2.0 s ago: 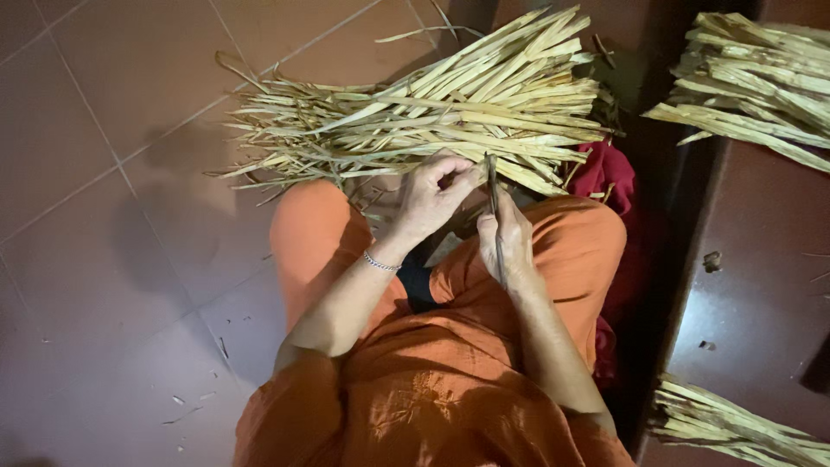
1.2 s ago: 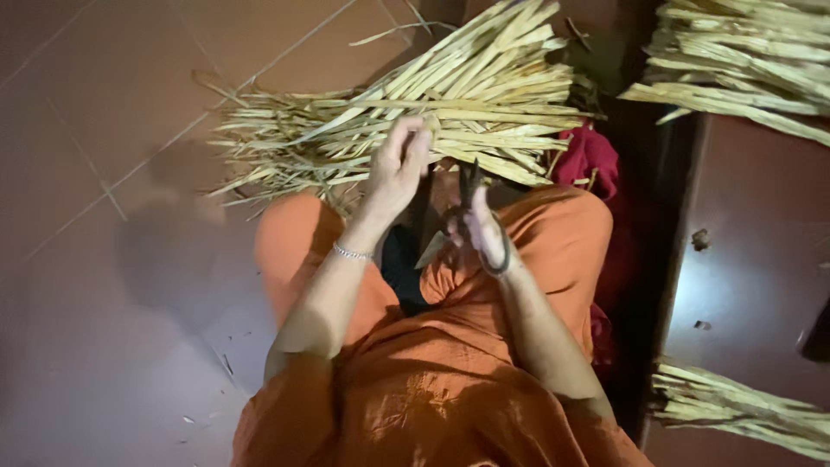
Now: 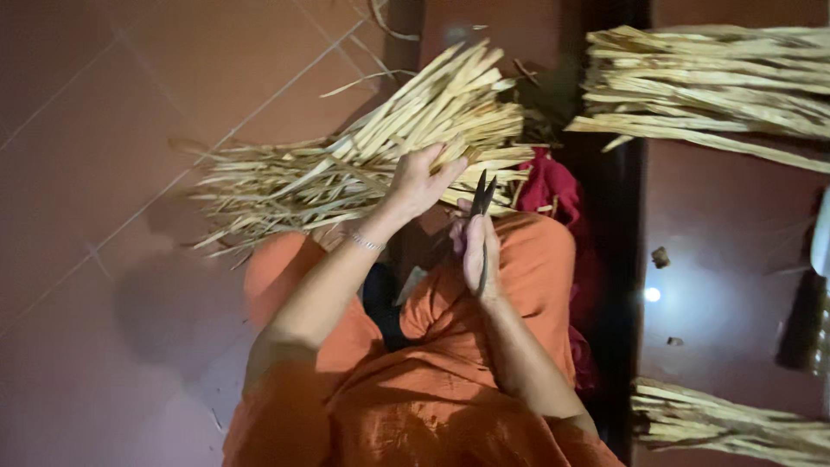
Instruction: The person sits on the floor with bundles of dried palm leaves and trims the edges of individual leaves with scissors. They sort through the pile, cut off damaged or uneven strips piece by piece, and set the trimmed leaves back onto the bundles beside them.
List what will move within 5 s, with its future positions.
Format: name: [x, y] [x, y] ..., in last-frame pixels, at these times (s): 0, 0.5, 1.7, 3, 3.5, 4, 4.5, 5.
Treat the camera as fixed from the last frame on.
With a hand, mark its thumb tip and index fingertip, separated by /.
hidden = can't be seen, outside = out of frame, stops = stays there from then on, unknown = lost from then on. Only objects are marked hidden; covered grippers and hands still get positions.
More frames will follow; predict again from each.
black metal scissors: [479, 223] [448, 232] [447, 234] [477, 219] [469, 216] [461, 215] [522, 237] [521, 229]
bunch of dried palm leaves: [418, 169] [377, 205] [377, 209] [370, 213] [243, 227] outside [456, 168] [454, 157]
left hand: [463, 163]/[456, 158] [424, 196]/[420, 196] [425, 201]/[414, 208] [417, 196]/[418, 198] unknown
right hand: [479, 216]/[461, 204] [435, 228]/[444, 198] [441, 241]/[439, 232] [487, 208]/[454, 220] [462, 197]/[443, 214] [448, 209]/[450, 213] [534, 233]/[525, 206] [522, 221]/[512, 202]

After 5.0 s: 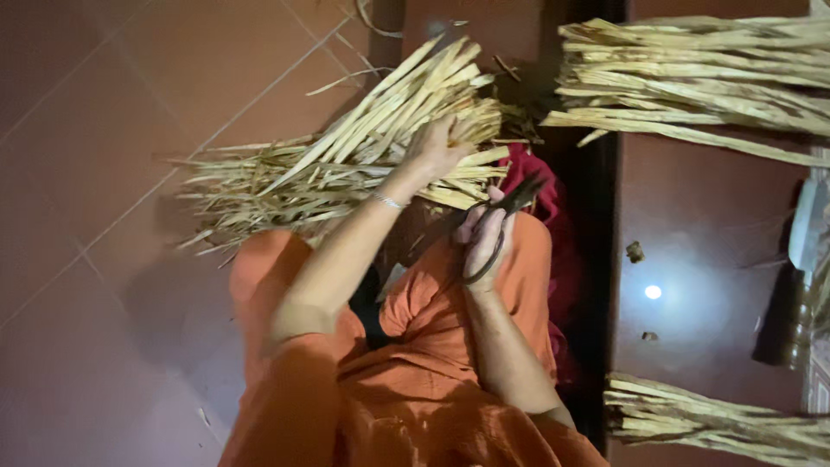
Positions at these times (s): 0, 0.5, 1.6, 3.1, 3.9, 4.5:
black metal scissors: [499, 218] [429, 208] [410, 210] [417, 189] [464, 174] [501, 206]
bunch of dried palm leaves: [434, 148] [350, 188] [338, 198] [367, 187] [395, 150] [346, 175]
left hand: [470, 145]/[456, 129] [391, 169]/[387, 168] [382, 181]/[377, 179] [393, 187]/[386, 134] [387, 218]/[403, 209] [189, 163]/[214, 159]
right hand: [499, 210]/[490, 192] [420, 209]/[419, 182] [403, 207]/[402, 194] [393, 201]/[397, 187] [462, 119]/[476, 116] [467, 145]/[469, 142]

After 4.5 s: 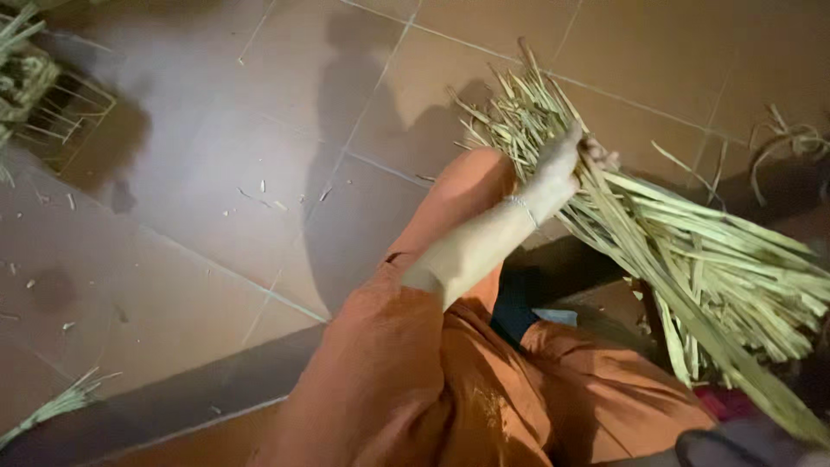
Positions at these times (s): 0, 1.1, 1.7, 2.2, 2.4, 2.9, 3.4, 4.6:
black metal scissors: [713, 449] [671, 363] [715, 397] [775, 433] [760, 374] [759, 326] [763, 345] outside
bunch of dried palm leaves: [648, 266] [571, 178] [582, 224] [592, 213] [596, 208] [631, 256] [629, 247] [614, 244]
left hand: [578, 109]/[590, 128] outside [656, 20]/[661, 28] [667, 13]/[658, 36] [713, 81]/[697, 89] [758, 234]/[746, 233] [740, 223]/[727, 232] [687, 222]/[673, 242]
right hand: [770, 392]/[767, 388] [693, 331]/[707, 329] [762, 376]/[766, 370] [815, 426]/[818, 403] [771, 372]/[767, 339] [766, 335]/[759, 283] [816, 361]/[763, 298] outside

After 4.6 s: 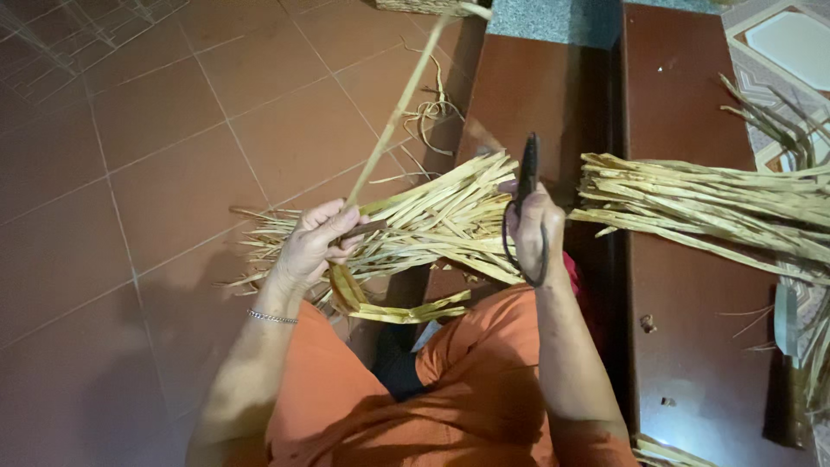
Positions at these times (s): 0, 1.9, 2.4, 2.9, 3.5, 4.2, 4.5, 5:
black metal scissors: [527, 201] [590, 151] hidden hidden outside [526, 245] [530, 250] [511, 237]
bunch of dried palm leaves: [340, 259] [487, 208] [609, 215] [777, 193] [728, 192] hidden hidden hidden
small bunch of dried palm leaves: hidden hidden hidden hidden hidden [433, 212] [436, 207] [452, 187]
left hand: [351, 212]/[363, 225] [442, 280]/[448, 259] [458, 271]/[456, 256] [635, 202]/[633, 185] [605, 199]/[611, 149] [469, 219]/[456, 198] [465, 203]/[459, 198] [471, 185]/[460, 178]
right hand: [540, 189]/[506, 186] [563, 145]/[560, 149] unknown

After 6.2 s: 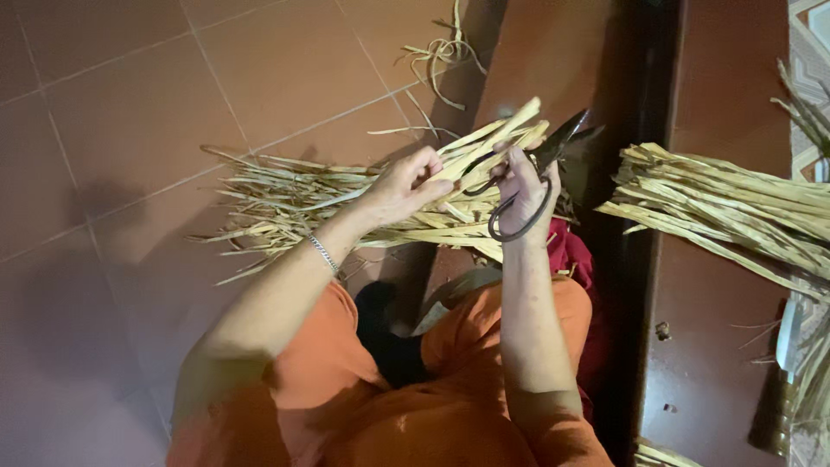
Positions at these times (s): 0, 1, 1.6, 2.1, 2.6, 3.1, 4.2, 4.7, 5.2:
black metal scissors: [532, 169] [520, 186] [497, 198] [499, 198] [502, 205] [493, 204] [509, 202] [517, 244] [522, 218]
small bunch of dried palm leaves: [438, 169] [442, 177] [439, 180] [439, 180] [440, 184] [439, 194] [433, 201] [242, 97] [300, 110]
left hand: [449, 186]/[435, 179] [469, 174]/[462, 173] [460, 174]/[453, 179] [460, 177]/[452, 180] [460, 171]/[462, 180] [463, 188]/[456, 192] [458, 187]/[451, 195] [263, 64]/[264, 64] [370, 105]/[370, 79]
right hand: [515, 155]/[524, 141] [495, 173]/[499, 168] [503, 189]/[473, 198] [508, 190]/[479, 200] [495, 182]/[477, 199] [499, 191]/[476, 214] [538, 187]/[494, 199] [509, 218]/[515, 217] [509, 202]/[517, 201]

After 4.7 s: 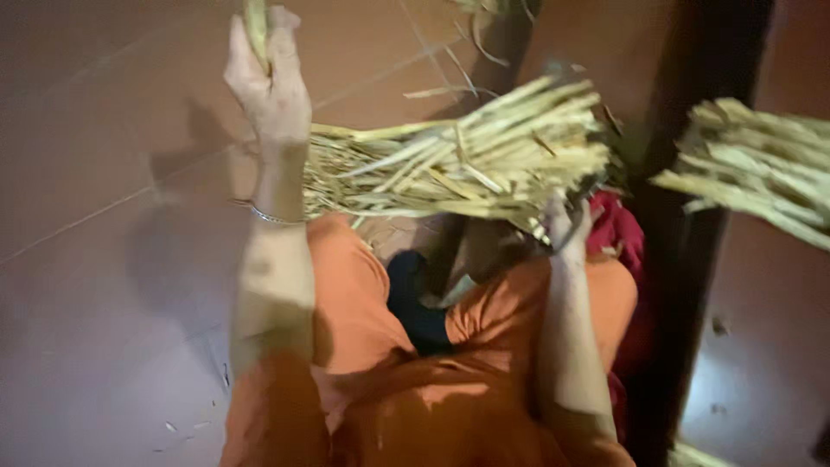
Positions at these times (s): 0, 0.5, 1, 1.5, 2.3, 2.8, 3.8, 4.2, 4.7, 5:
black metal scissors: [563, 218] [570, 189] [630, 212] [641, 224] [526, 198] [514, 202] [512, 208] [528, 212] [602, 248] [624, 260]
small bunch of dried palm leaves: [263, 58] [318, 70] [471, 178] [495, 208] [451, 169] [452, 173] [456, 179] [447, 158] [471, 179] [512, 201]
left hand: [279, 20]/[282, 20] [392, 62]/[390, 32] [506, 183]/[498, 173] [527, 212]/[526, 194] [489, 174]/[483, 164] [494, 170]/[491, 164] [496, 179]/[489, 180] [470, 145]/[470, 152] [486, 182]/[495, 155] [536, 207]/[539, 196]
right hand: [555, 188]/[562, 188] [556, 171]/[566, 170] [639, 202]/[636, 193] [651, 214]/[646, 197] [528, 196]/[507, 194] [513, 207]/[502, 185] [510, 207]/[502, 197] [539, 202]/[502, 203] [638, 246]/[594, 224] [659, 267]/[624, 232]

